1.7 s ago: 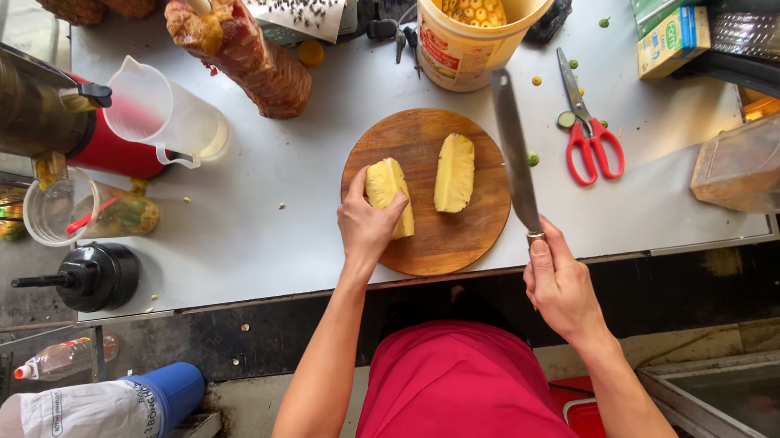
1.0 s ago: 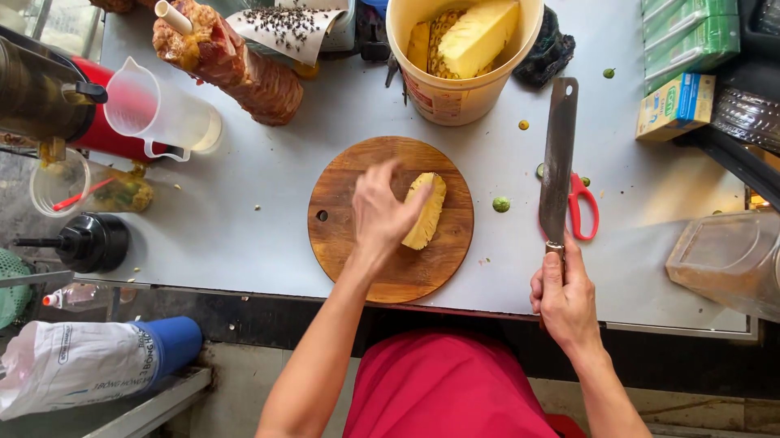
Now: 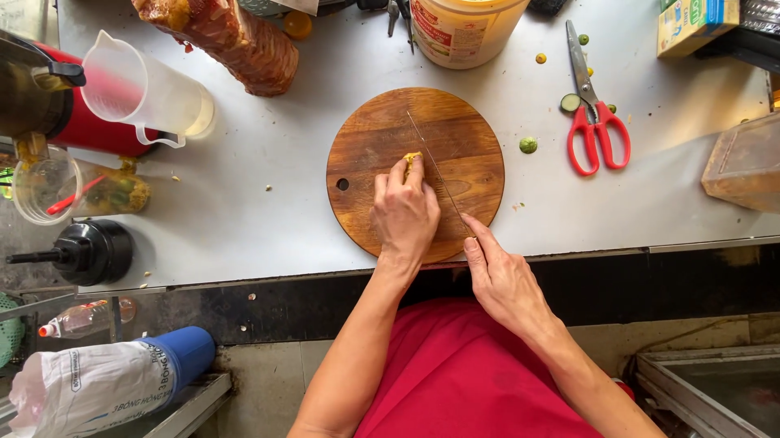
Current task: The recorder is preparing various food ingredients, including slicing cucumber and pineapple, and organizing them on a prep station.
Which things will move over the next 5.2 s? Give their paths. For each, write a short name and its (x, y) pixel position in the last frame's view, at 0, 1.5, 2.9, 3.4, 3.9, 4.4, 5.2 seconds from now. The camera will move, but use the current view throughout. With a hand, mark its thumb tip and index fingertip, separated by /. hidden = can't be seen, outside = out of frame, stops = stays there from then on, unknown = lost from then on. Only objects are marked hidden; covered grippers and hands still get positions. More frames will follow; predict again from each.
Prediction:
large knife with wooden handle: (450, 195) (421, 214) (466, 198) (545, 169) (465, 191) (509, 205) (462, 196)
peeled pineapple piece: (412, 163) (407, 179) (416, 162) (420, 172) (445, 178) (437, 175) (447, 166)
left hand: (424, 183)/(417, 158) (405, 207)/(392, 172) (424, 180)/(396, 164) (432, 187)/(398, 153) (438, 177)/(431, 148) (525, 148)/(529, 117) (442, 195)/(435, 154)
right hand: (468, 241)/(468, 213) (442, 272)/(446, 241) (484, 239)/(480, 220) (544, 218)/(550, 194) (481, 234)/(486, 203) (513, 240)/(524, 201) (477, 236)/(479, 209)

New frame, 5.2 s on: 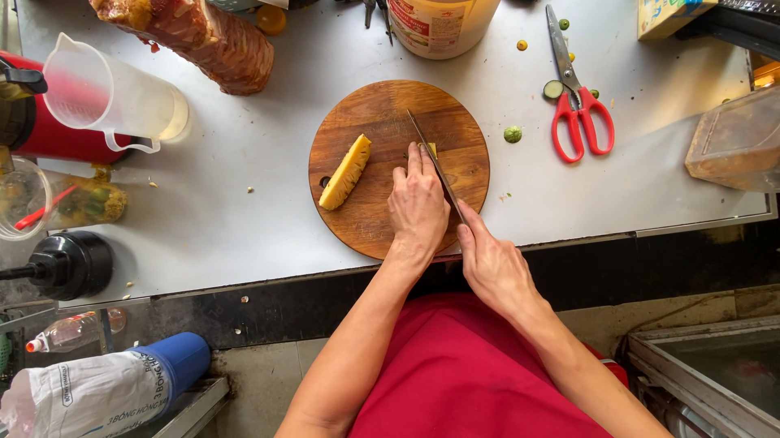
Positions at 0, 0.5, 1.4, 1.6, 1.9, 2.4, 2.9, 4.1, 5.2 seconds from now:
large knife with wooden handle: (447, 189) (443, 184) (455, 199) (444, 183) (451, 196) (444, 184) (452, 179) (454, 202) (429, 136)
peeled pineapple piece: (431, 158) (430, 161) (434, 167) (428, 156) (432, 168) (430, 168) (428, 171) (428, 173) (427, 179)
left hand: (428, 187)/(418, 146) (427, 190)/(418, 147) (426, 191)/(416, 149) (426, 189)/(416, 150) (429, 192)/(416, 150) (425, 189)/(415, 151) (422, 182)/(415, 152) (421, 183)/(416, 157) (390, 172)/(388, 154)
right hand: (465, 228)/(466, 201) (464, 223)/(463, 197) (477, 242)/(473, 213) (469, 220)/(465, 193) (477, 239)/(473, 211) (472, 228)/(467, 202) (475, 219)/(469, 196) (481, 242)/(475, 217) (455, 182)/(453, 153)

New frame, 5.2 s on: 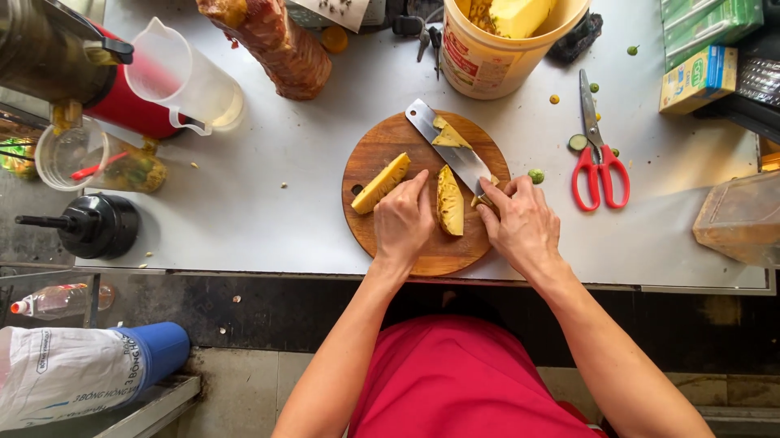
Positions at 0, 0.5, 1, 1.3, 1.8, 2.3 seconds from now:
crumpled black cloth: (576, 39) (576, 39) (582, 56) (612, 92) (338, 205) hidden
left hand: (424, 188)/(425, 172) (434, 166)/(430, 125) (611, 64)/(571, 52) (570, 74)/(560, 66) (303, 241)/(288, 224) outside
right hand: (482, 208)/(484, 181) (564, 90)/(565, 70) (599, 35)/(580, 62) (585, 117)/(567, 118) (338, 198)/(347, 178) outside

